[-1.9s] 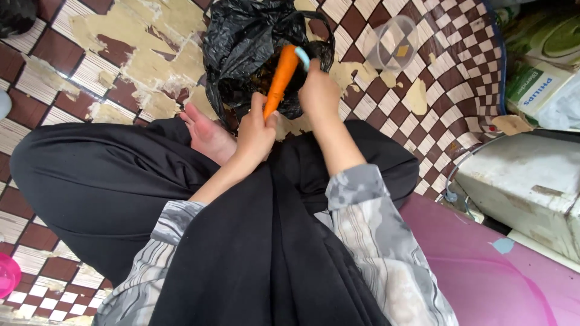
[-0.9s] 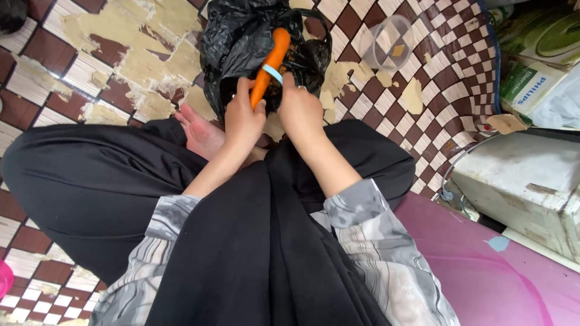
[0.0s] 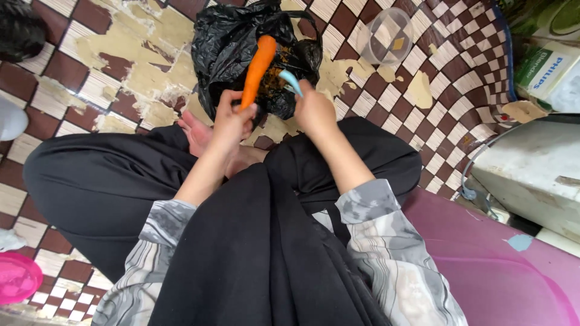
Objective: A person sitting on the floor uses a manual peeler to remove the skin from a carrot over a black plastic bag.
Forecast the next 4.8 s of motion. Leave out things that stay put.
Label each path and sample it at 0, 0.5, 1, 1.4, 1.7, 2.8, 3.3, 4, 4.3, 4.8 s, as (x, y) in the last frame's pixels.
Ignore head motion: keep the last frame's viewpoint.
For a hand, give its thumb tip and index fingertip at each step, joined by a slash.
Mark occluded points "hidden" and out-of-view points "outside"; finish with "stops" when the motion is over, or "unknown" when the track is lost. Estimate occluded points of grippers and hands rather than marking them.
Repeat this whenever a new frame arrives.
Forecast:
orange carrot: (256, 72) (262, 79) (257, 72) (263, 77) (262, 75) (239, 86) (242, 87) (251, 84) (255, 80) (244, 79)
light blue Y-shaped peeler: (294, 83) (298, 87) (293, 84) (289, 86) (289, 87) (283, 80) (284, 81) (279, 68) (284, 66) (258, 86)
left hand: (253, 104)/(243, 94) (239, 96)/(248, 111) (240, 101)/(261, 102) (249, 102)/(267, 98) (252, 102)/(266, 93) (231, 107)/(230, 104) (237, 116)/(235, 102) (240, 108)/(240, 101) (242, 106)/(245, 101) (234, 105)/(235, 100)
right hand: (299, 96)/(300, 89) (294, 93)/(289, 88) (290, 89)/(287, 90) (286, 93)/(280, 90) (286, 94)/(279, 90) (282, 85)/(282, 74) (283, 82)/(278, 79) (282, 79)/(280, 82) (290, 75)/(287, 73) (266, 95)/(267, 92)

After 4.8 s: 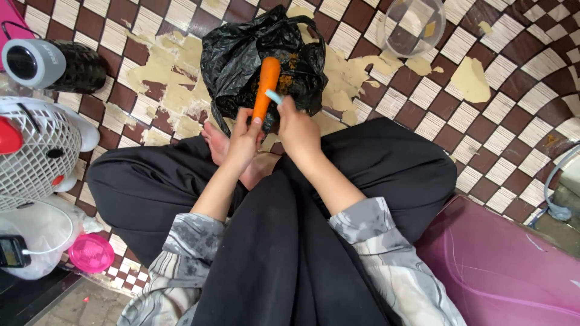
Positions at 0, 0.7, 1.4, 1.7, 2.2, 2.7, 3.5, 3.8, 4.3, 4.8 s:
orange carrot: (265, 92) (267, 98) (268, 95) (270, 93) (266, 94) (269, 97) (273, 91) (273, 93) (269, 91) (281, 99)
light blue Y-shaped peeler: (275, 99) (276, 98) (272, 105) (274, 98) (283, 91) (284, 87) (280, 107) (276, 110) (290, 95) (302, 83)
left hand: (256, 118)/(259, 113) (260, 122)/(263, 117) (261, 121)/(262, 117) (267, 123)/(264, 116) (261, 122)/(258, 115) (263, 123)/(265, 118) (271, 122)/(266, 114) (273, 124)/(268, 116) (266, 118)/(264, 113) (273, 126)/(269, 123)
right hand: (281, 108)/(287, 103) (280, 106)/(286, 100) (274, 114)/(284, 109) (277, 109)/(285, 100) (288, 101)/(294, 99) (289, 98)/(295, 91) (283, 117)/(290, 112) (279, 119)/(288, 114) (292, 105)/(291, 103) (305, 89)/(311, 94)

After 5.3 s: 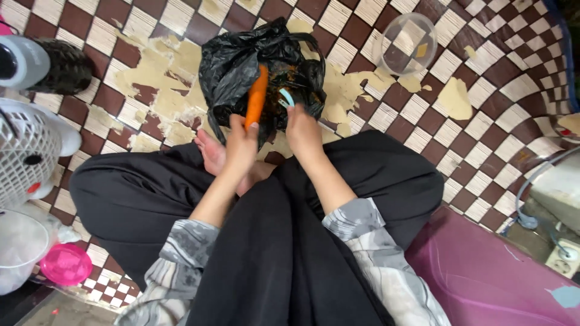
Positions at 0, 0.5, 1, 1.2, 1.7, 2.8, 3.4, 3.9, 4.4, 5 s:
orange carrot: (256, 100) (254, 117) (260, 118) (261, 114) (262, 116) (270, 100) (276, 103) (280, 100) stops
light blue Y-shaped peeler: (288, 101) (302, 97) (305, 102) (299, 105) (303, 107) (290, 125) (297, 122) stops
left hand: (254, 124)/(248, 121) (249, 123)/(252, 123) (255, 128)/(258, 128) (255, 127)/(258, 128) (259, 137)/(254, 123) (283, 127)/(274, 122) (289, 134)/(277, 116) (292, 137)/(280, 118) stops
right hand: (291, 108)/(295, 116) (306, 102)/(304, 113) (309, 103)/(304, 124) (299, 110)/(307, 108) (301, 113)/(309, 107) (286, 128)/(293, 128) (310, 120)/(316, 116) (339, 102)/(346, 96) (342, 102)/(340, 100) (332, 98)/(331, 86)

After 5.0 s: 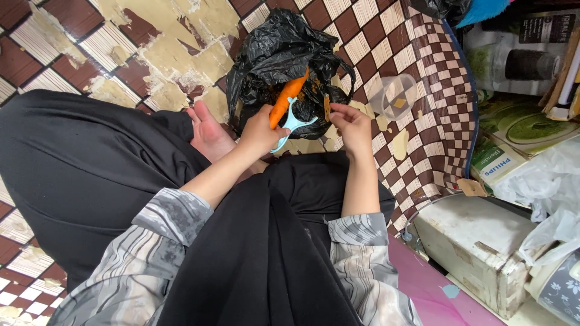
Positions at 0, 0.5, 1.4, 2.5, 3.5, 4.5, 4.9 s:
orange carrot: (285, 99) (299, 93) (300, 90) (301, 93) (299, 95) (301, 101) (297, 96)
small metal peeler blade: (327, 107) (320, 105) (318, 112) (316, 111) (312, 106) stops
left hand: (287, 132)/(274, 113) (293, 137)/(281, 110) (295, 134)/(284, 109) (294, 136)/(284, 110) (297, 134)/(285, 113) (290, 137)/(290, 126) (287, 138)/(287, 116)
right hand: (332, 118)/(333, 107) (325, 115)/(325, 106) (326, 121)/(324, 114) (317, 119)/(320, 114) (319, 110)/(318, 107) stops

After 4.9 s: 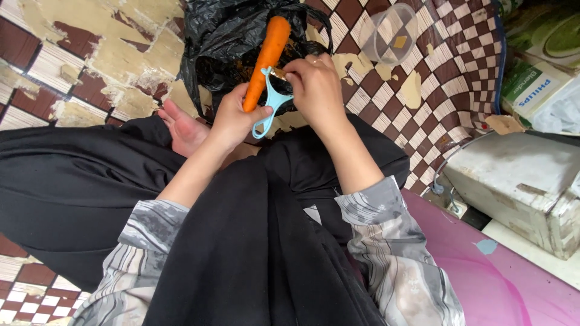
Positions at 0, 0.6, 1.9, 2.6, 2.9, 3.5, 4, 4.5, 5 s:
small metal peeler blade: (280, 74) (286, 79) (292, 79) (289, 80) (286, 80) (284, 77) (282, 79) (281, 79) (287, 81)
left hand: (268, 113)/(263, 88) (278, 114)/(262, 89) (280, 113)/(261, 83) (282, 114)/(264, 84) (280, 114)/(263, 84) (277, 111)/(264, 82) stops
right hand: (292, 76)/(288, 73) (294, 84)/(291, 82) (296, 82)/(293, 81) (293, 80)/(290, 83) (290, 81)/(288, 84) (289, 77)/(287, 80) (288, 80)/(284, 84) (286, 80)/(282, 82) (295, 91)/(293, 86)

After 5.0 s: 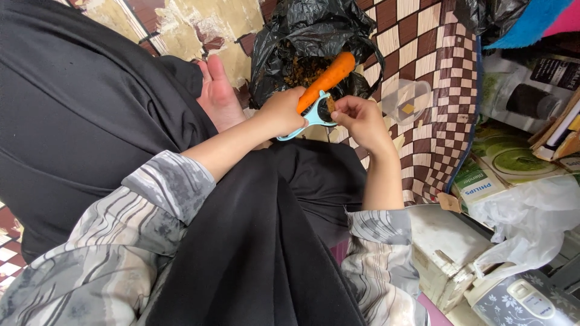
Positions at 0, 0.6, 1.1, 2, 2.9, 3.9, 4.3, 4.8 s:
orange carrot: (326, 81) (325, 81) (326, 81) (329, 86) (328, 84) (339, 77) (337, 77) (335, 74)
small metal peeler blade: (331, 105) (330, 104) (330, 104) (332, 110) (327, 107) (349, 99) (346, 100) (343, 100)
left hand: (308, 124)/(302, 93) (308, 124)/(302, 91) (310, 127)/(304, 93) (306, 126)/(306, 92) (305, 125)/(304, 92) (307, 117)/(309, 84) stops
right hand: (334, 117)/(334, 112) (333, 113)/(333, 110) (334, 114)/(333, 110) (330, 122)/(334, 119) (323, 116)/(327, 114) (343, 108)/(350, 104) (341, 108)/(347, 103) (338, 111)/(344, 103)

